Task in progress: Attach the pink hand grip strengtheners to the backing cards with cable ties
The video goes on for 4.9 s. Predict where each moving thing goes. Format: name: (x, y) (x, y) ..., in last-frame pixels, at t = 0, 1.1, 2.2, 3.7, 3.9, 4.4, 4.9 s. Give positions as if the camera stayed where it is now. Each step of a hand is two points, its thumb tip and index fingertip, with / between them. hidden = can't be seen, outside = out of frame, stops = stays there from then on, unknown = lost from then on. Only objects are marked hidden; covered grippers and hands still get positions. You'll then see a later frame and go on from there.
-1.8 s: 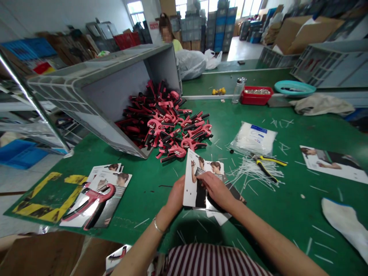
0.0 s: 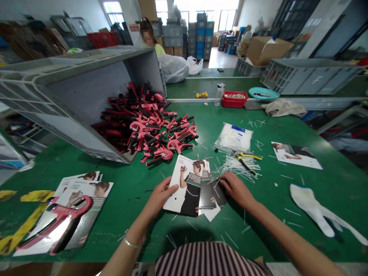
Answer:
printed backing card: (184, 186) (204, 186) (201, 187) (205, 187) (206, 188) (199, 190) (202, 195)
white cable tie: (215, 180) (209, 163) (209, 175) (198, 159) (198, 160) (194, 167) (193, 175)
left hand: (178, 186)/(178, 179) (188, 171)/(189, 173) (190, 162)/(191, 170) (188, 179)/(189, 176) (185, 192)/(192, 192) (183, 182)/(188, 180) (187, 183)/(192, 181)
right hand: (219, 184)/(215, 182) (212, 159)/(213, 160) (208, 175)/(202, 171) (198, 167)/(199, 168) (197, 170)/(197, 171) (193, 172)/(194, 172) (194, 179)/(194, 177)

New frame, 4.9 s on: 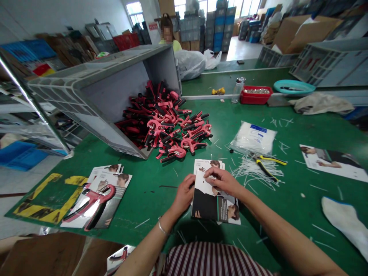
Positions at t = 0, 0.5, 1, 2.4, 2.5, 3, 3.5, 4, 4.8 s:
printed backing card: (214, 197) (211, 197) (211, 187) (208, 188) stops
pink and black hand grip: (191, 144) (191, 144) (191, 145) (207, 184) (208, 184) (207, 179) (206, 179) (205, 178) (208, 175)
left hand: (199, 183)/(204, 182) (193, 176)/(195, 175) (196, 187)/(193, 178) (205, 172)/(205, 174) (205, 171)/(204, 173) (205, 169)/(205, 168) (202, 169)/(206, 167) (204, 170)/(207, 167) (207, 177)/(208, 180)
right hand: (207, 180)/(206, 178) (203, 183)/(203, 182) (207, 152)/(202, 148) (205, 188)/(205, 191) (205, 182)/(204, 184) (205, 174)/(205, 176) (202, 174)/(203, 177) (203, 174)/(204, 178) (206, 173)/(206, 171)

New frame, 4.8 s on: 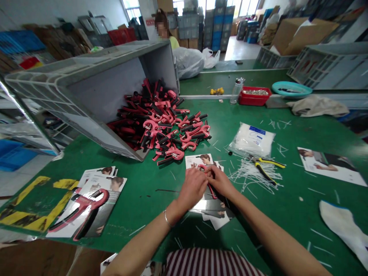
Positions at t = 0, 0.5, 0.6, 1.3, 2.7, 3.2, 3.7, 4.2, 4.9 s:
left hand: (206, 182)/(206, 184) (209, 196)/(208, 194) (205, 198)/(196, 187) (193, 193)/(196, 193) (197, 193)/(199, 193) (195, 194)/(198, 192) (198, 196)/(198, 197) (200, 199)/(202, 200) (200, 193)/(200, 187)
right hand: (205, 177)/(205, 174) (205, 178)/(205, 176) (206, 184)/(206, 185) (199, 193)/(199, 196) (201, 190)/(203, 193) (202, 192)/(203, 195) (202, 195)/(203, 197) (205, 197)/(205, 199) (214, 198)/(212, 200)

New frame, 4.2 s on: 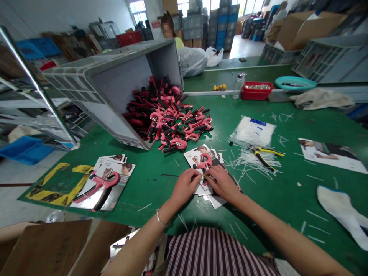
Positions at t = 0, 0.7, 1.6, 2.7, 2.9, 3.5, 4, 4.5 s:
printed backing card: (209, 171) (210, 169) hidden (202, 168) (205, 163) (211, 164) (209, 165) (191, 149)
pink and black hand grip: (205, 164) (209, 162) hidden (203, 167) (207, 163) (213, 166) (210, 164) (195, 148)
yellow and black cutting pliers: (262, 155) (262, 155) (267, 152) (281, 150) (260, 155) (233, 180) (224, 175) (216, 171)
left hand: (202, 178)/(203, 179) (202, 176)/(201, 170) unknown
right hand: (206, 177)/(206, 179) (214, 178)/(212, 180) (266, 161)/(267, 147) (279, 154)/(275, 150) (263, 159)/(255, 157) (228, 185)/(230, 185) (230, 179)/(227, 175) (218, 174)/(215, 162)

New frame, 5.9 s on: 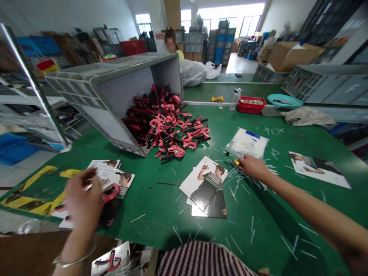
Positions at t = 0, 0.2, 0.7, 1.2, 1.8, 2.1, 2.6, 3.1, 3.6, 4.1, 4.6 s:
printed backing card: (98, 199) (105, 197) stops
printed backing card: (204, 183) (204, 183) (204, 183) (204, 183) (204, 183) (204, 183) (203, 179) (191, 184) (190, 186) (195, 176) (193, 181)
white cable tie: hidden hidden (215, 178) (206, 182) (221, 182) (225, 187) (214, 173) (205, 174) (205, 179) (206, 170) (202, 170)
left hand: (123, 175)/(123, 170) (186, 182)/(184, 178) (214, 177)/(216, 175) (198, 169)/(198, 168) (206, 176)/(206, 178) (209, 179)/(209, 182) (192, 172)/(191, 170) (185, 173)/(188, 175) (190, 184)/(190, 184) (193, 174)/(194, 175) (185, 187)/(189, 184)
right hand: (236, 166)/(241, 163) (241, 160)/(245, 158) (217, 187)/(209, 192) (218, 185)/(213, 180) (213, 182)/(211, 180) (214, 185)/(212, 184) (213, 169)/(213, 171) (204, 173)/(203, 174) (201, 180)/(198, 180) (201, 171)/(200, 171) (201, 173)/(199, 172)

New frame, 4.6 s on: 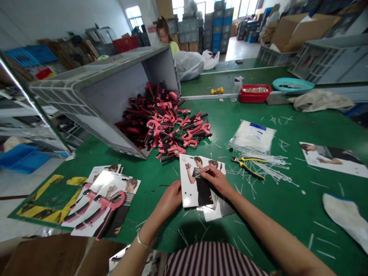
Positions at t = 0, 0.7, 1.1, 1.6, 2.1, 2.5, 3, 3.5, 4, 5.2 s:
printed backing card: (196, 182) (197, 182) (194, 180) (194, 184) (199, 178) (217, 193) (215, 193) (212, 195) (214, 195) (213, 189)
white cable tie: hidden hidden hidden hidden (237, 162) (221, 170) (216, 175) (217, 175) (228, 171) (207, 163)
left hand: (187, 190)/(191, 186) (190, 185)/(194, 186) (188, 182)/(185, 174) (188, 186)/(185, 174) (183, 177)/(182, 171) (202, 175)/(203, 172) (206, 183)/(207, 183) (194, 181)/(195, 179) (200, 181)/(197, 176) (204, 174)/(202, 168)
right hand: (203, 174)/(201, 173) (202, 174)/(197, 176) (195, 182)/(193, 181) (216, 177)/(212, 177) (243, 166)/(242, 167) (222, 170)/(222, 170) (213, 178)/(213, 182) (213, 176)/(213, 179) (222, 173)/(221, 174) (207, 167)/(206, 167)

